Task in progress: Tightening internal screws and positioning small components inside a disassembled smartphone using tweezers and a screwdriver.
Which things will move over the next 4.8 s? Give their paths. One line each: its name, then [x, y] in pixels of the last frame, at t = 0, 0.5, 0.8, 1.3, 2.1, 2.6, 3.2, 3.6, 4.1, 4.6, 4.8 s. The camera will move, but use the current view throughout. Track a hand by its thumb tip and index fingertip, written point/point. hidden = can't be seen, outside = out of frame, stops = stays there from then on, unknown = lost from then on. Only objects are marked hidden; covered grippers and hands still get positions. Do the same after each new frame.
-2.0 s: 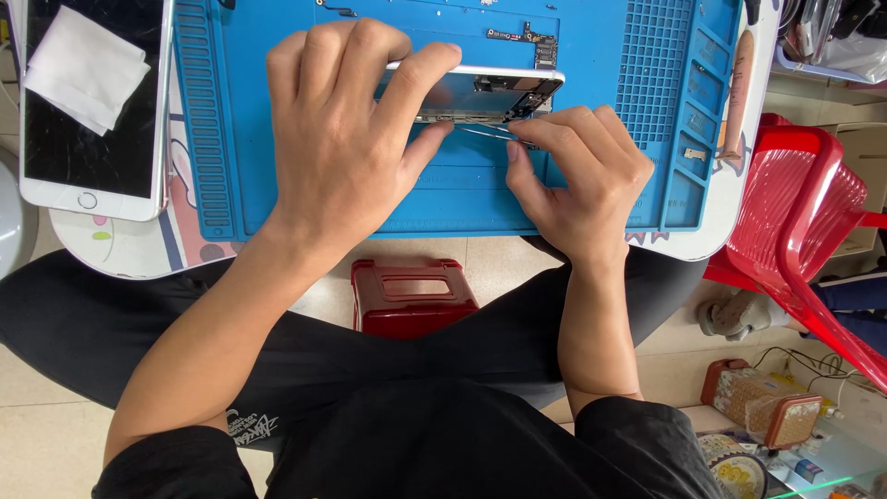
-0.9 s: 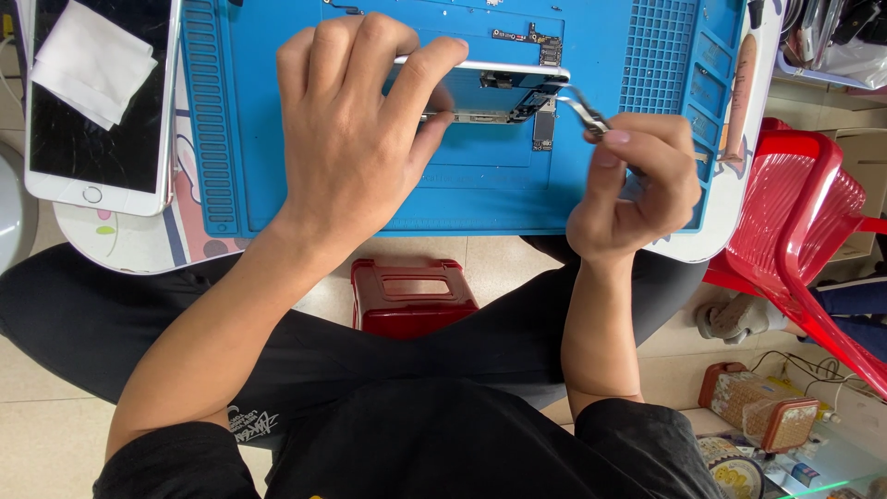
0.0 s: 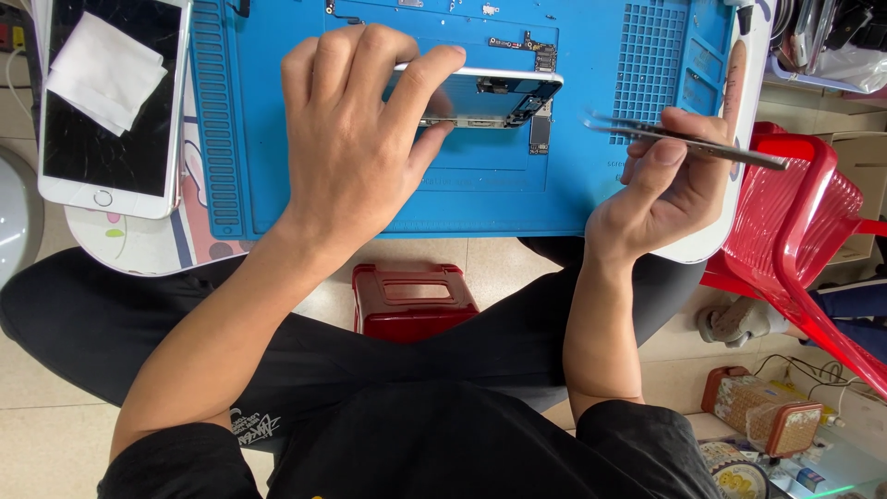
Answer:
open silver smartphone housing: [452, 94] [451, 95] [456, 97] [458, 104] [457, 101] [456, 101] [442, 106] [446, 109] stops
curved metal tweezers: [682, 140] [661, 138] [719, 67] outside outside outside outside [583, 91] [577, 93] [550, 152] [548, 153]
left hand: [443, 107]/[449, 57] [454, 113]/[444, 55] [450, 108]/[447, 63] [458, 93]/[448, 81] [455, 91]/[450, 73] [452, 92]/[450, 71] [453, 75]/[453, 40] [463, 100]/[463, 100] [459, 92]/[456, 104] [460, 93]/[454, 97] [460, 91]/[454, 96]
right hand: [678, 144]/[670, 117] [628, 123]/[630, 131] [665, 56]/[660, 46] outside outside outside outside [545, 84]/[529, 92] [547, 90]/[533, 90] [516, 133]/[518, 143] [518, 131]/[516, 145]

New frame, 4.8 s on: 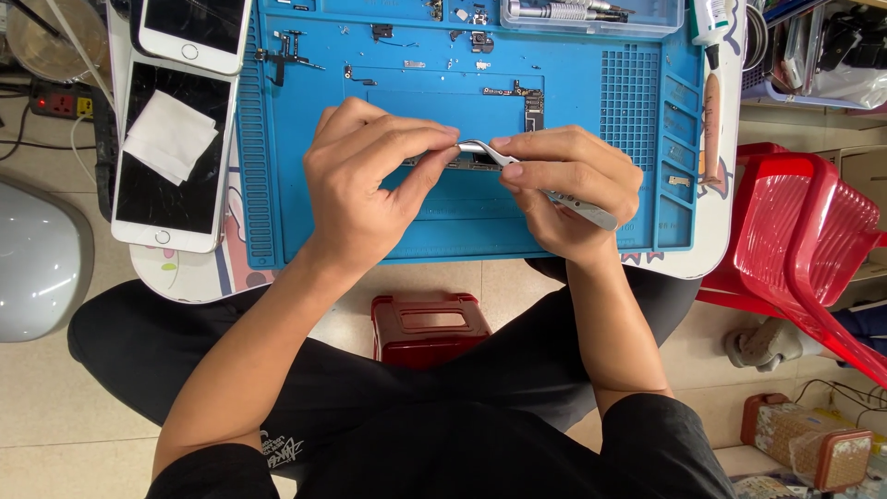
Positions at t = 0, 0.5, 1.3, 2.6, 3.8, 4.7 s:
open silver smartphone housing: [446, 154] [446, 156] [449, 136] stops
curved metal tweezers: [535, 183] [534, 185] [551, 177] [519, 164] [519, 165] [544, 178]
left hand: [457, 136]/[452, 140] [457, 138]/[452, 140] [462, 133]/[450, 109] [443, 143]/[442, 108] [442, 138]/[443, 109] [436, 131]/[443, 108]
right hand: [508, 166]/[506, 178] [499, 171]/[505, 171] [522, 170]/[514, 169] [495, 157]/[490, 161] [494, 157]/[489, 160] [517, 169]/[511, 170]

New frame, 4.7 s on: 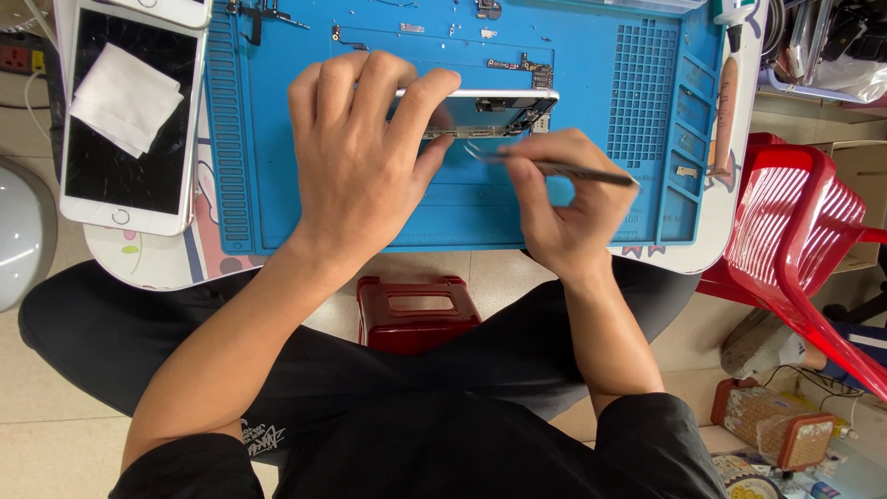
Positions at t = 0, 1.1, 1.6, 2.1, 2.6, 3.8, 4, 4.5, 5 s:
curved metal tweezers: [552, 165] [591, 152] stops
blue precision screwdriver: hidden hidden hidden hidden [525, 160] [496, 112] [495, 109] [487, 112] [486, 114]
left hand: [433, 107]/[444, 81] [445, 123]/[449, 86] [445, 122]/[446, 87] [442, 119]/[446, 87] [436, 110]/[445, 83] [447, 128]/[443, 69] stops
right hand: [523, 153]/[515, 154] [670, 53]/[661, 40] outside unknown

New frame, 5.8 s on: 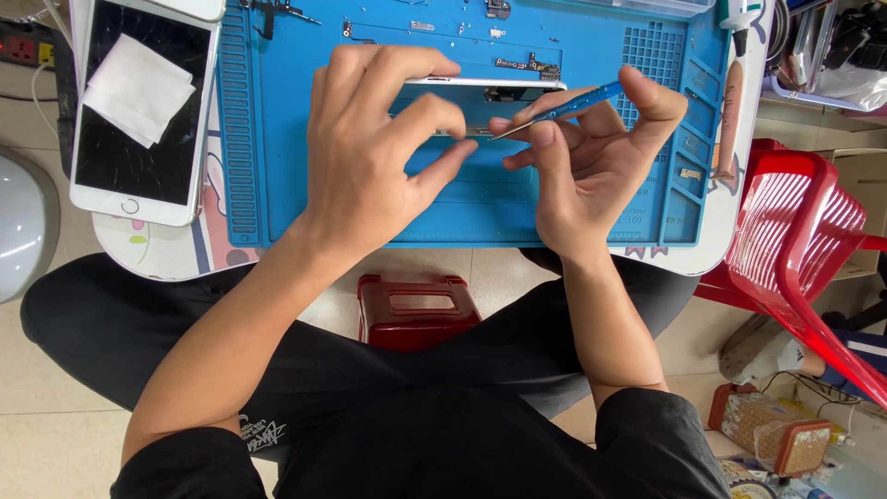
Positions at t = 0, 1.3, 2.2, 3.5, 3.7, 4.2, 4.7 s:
blue precision screwdriver: [565, 107] [546, 116] [546, 117] [500, 116] stops
left hand: [479, 130]/[451, 129] [492, 128]/[470, 144] [490, 128]/[466, 136] [447, 120]/[435, 139] stops
right hand: [538, 122]/[612, 83] [519, 136]/[590, 102] [520, 133]/[591, 105] [489, 129]/[527, 102] [489, 130]/[527, 102] [488, 130]/[522, 104] [488, 130]/[519, 104]

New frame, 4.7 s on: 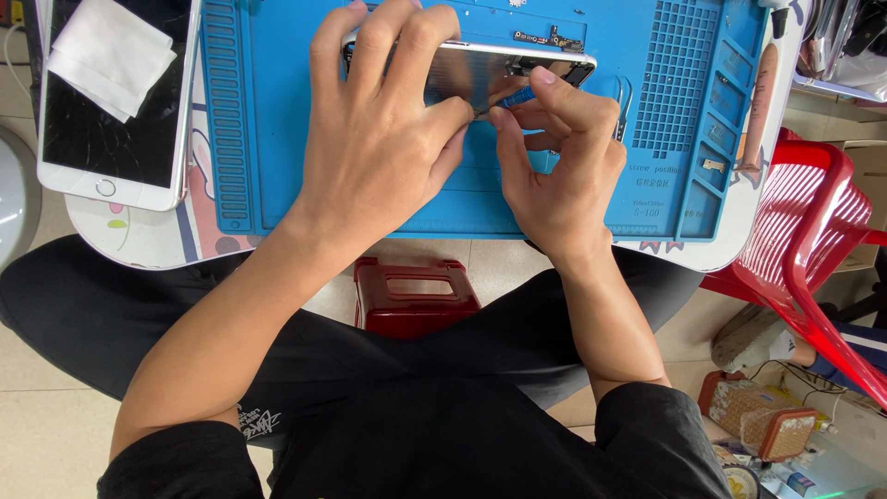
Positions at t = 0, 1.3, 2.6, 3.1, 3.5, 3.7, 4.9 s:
blue precision screwdriver: [514, 98] [510, 96] [497, 84] [486, 92] [492, 89] [487, 94] [493, 89]
left hand: [462, 102]/[442, 120] [462, 97]/[444, 117] [442, 75]/[440, 111] [451, 79]/[439, 119] [454, 86]/[437, 122] stops
right hand: [503, 111]/[542, 84] [499, 109]/[537, 79] [521, 58]/[511, 51] [491, 51]/[494, 52] [505, 54]/[508, 50] [499, 66]/[490, 56] [492, 48]/[504, 60]

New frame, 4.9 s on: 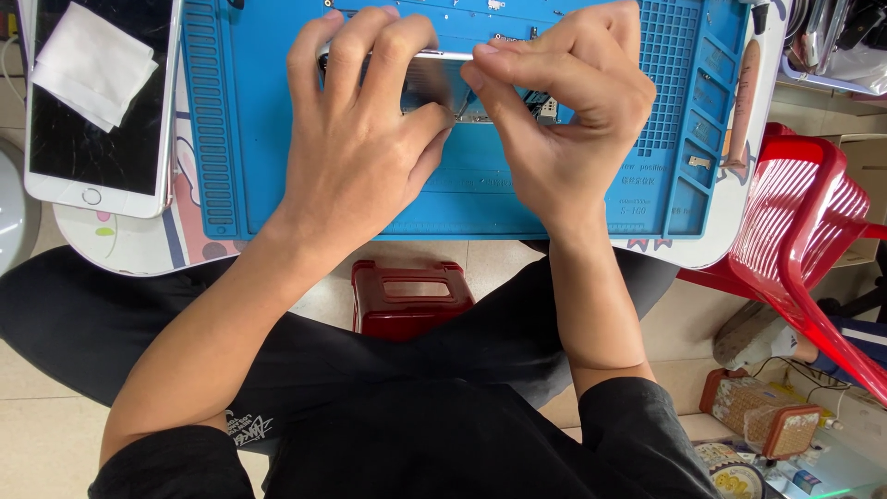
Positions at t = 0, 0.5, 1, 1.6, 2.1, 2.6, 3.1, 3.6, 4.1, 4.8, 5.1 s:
blue precision screwdriver: [471, 91] [474, 90] [470, 93] [473, 93] [483, 92] [486, 88] [688, 84] hidden hidden hidden hidden
left hand: [441, 92]/[423, 124] [445, 94]/[422, 124] [447, 98]/[427, 121] [440, 93]/[424, 122] [436, 92]/[423, 123] [437, 101]/[431, 120] [442, 102]/[453, 109] [423, 102]/[436, 114] [421, 100]/[438, 120] [427, 110]/[439, 119] [417, 89]/[436, 114]
right hand: [468, 51]/[479, 62] [485, 58]/[479, 55] [491, 67]/[477, 69] [488, 60]/[484, 68] [486, 38]/[530, 88] [487, 57]/[519, 75] [750, 63]/[760, 56] outside/[799, 23] outside/[767, 7] [600, 84]/[637, 122] [593, 112]/[613, 136]

